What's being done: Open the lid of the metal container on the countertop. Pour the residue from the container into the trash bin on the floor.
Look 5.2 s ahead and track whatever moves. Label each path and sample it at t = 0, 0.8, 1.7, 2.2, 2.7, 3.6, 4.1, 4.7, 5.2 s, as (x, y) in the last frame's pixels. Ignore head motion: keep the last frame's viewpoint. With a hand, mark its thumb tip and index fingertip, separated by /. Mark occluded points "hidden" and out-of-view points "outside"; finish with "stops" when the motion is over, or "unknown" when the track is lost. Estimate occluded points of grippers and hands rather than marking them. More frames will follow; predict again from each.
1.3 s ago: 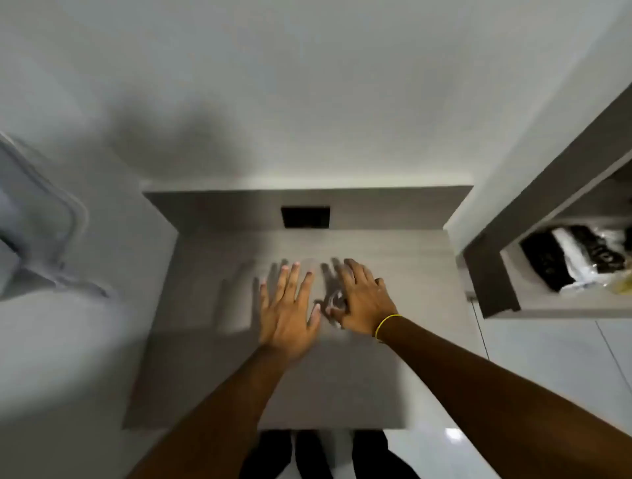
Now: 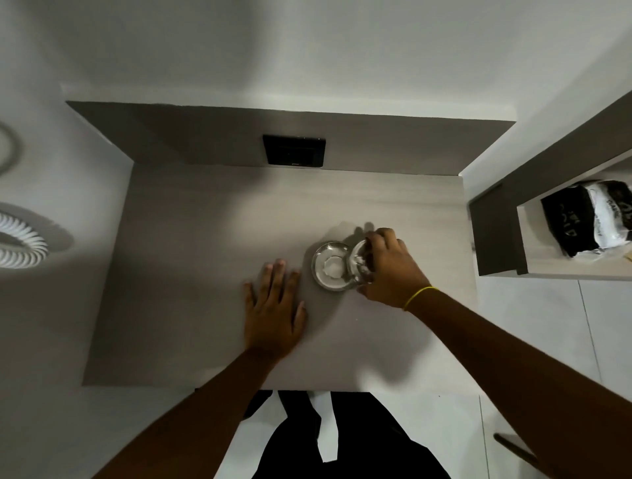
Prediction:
round metal ashtray lid with center hole: (367, 262) (398, 265) stops
round metal ashtray bowl: (334, 266) (334, 266) (331, 266) (239, 351) (202, 424) (223, 395) (224, 391) (227, 396) (230, 400)
left hand: (300, 303)/(291, 270) (300, 303)/(289, 270) (300, 303)/(289, 272) (250, 402)/(221, 379) outside/(226, 478) outside/(250, 468) (282, 478)/(256, 465) (290, 471)/(260, 459) outside/(256, 474)
right hand: (358, 289)/(369, 238) (383, 290)/(404, 243) (350, 257)/(342, 250) (259, 349)/(247, 330) (208, 418)/(177, 403) (236, 385)/(201, 400) (236, 386)/(201, 395) (233, 385)/(205, 396) (240, 407)/(229, 386)

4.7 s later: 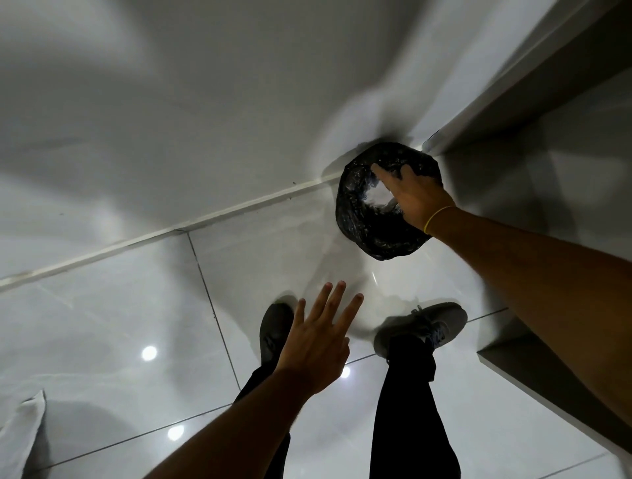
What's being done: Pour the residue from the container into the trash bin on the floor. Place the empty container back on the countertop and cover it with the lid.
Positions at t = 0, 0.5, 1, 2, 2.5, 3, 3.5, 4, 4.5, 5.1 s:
round metal ashtray bowl: (422, 202) (446, 211) hidden outside outside outside outside outside hidden hidden
left hand: (347, 339)/(355, 292) (345, 354)/(385, 308) outside outside outside outside outside outside outside outside
right hand: (411, 204)/(381, 169) (451, 232)/(470, 199) unknown

